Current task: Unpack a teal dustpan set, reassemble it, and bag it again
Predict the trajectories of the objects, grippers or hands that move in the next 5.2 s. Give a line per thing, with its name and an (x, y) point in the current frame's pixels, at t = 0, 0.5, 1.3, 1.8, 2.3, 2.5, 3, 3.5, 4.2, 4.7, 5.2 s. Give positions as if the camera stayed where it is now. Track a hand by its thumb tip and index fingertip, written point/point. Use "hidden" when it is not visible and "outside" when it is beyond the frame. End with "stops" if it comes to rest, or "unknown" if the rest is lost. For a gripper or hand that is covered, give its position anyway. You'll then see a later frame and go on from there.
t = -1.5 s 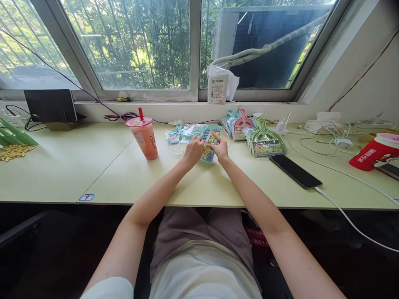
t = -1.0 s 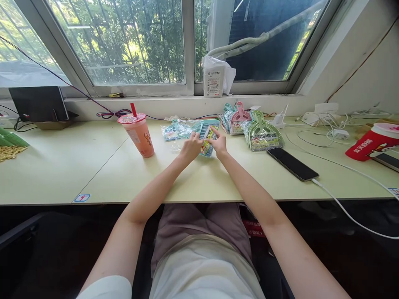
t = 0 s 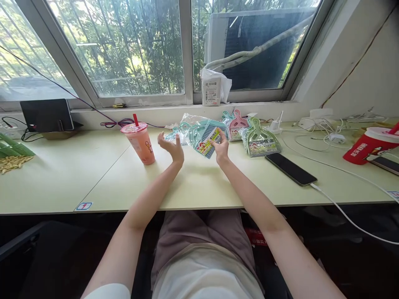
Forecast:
left hand: (176, 135)/(166, 131) (203, 145)/(197, 140) (206, 150)/(198, 140) (197, 144)/(191, 135) (196, 145)/(194, 139) (202, 146)/(203, 143) (198, 141)/(197, 141) (200, 145)/(196, 144) (201, 143)/(196, 142) (204, 147)/(201, 145) (202, 148)/(199, 145)
right hand: (209, 140)/(219, 128) (207, 138)/(226, 130) (214, 137)/(227, 135) (208, 136)/(210, 136) (203, 141)/(207, 139) stops

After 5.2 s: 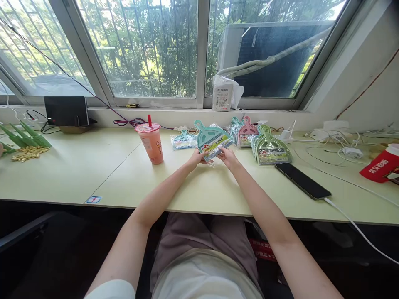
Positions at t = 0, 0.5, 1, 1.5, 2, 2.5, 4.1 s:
teal dustpan set in clear bag: (213, 140) (198, 140) (206, 146) (210, 142) (211, 143) (215, 140) (209, 143)
left hand: (210, 152)/(207, 148) (194, 149)/(192, 147) (203, 154)/(201, 154) (207, 157)/(205, 152) (205, 159)/(204, 151) (209, 152)/(206, 147) (198, 145)/(198, 148)
right hand: (218, 146)/(219, 145) (224, 148)/(223, 133) (221, 146)/(219, 147) (223, 144)/(222, 144) (221, 148)/(224, 141) (225, 147)/(228, 146) unknown

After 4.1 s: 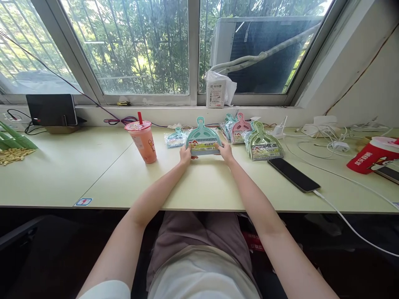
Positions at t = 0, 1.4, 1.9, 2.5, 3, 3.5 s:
teal dustpan set in clear bag: (203, 140) (178, 135) stops
left hand: (192, 143)/(192, 145) (172, 136)/(166, 135) (199, 144)/(203, 141) (189, 148)/(191, 148) (183, 147)/(181, 141) (178, 142)/(179, 143)

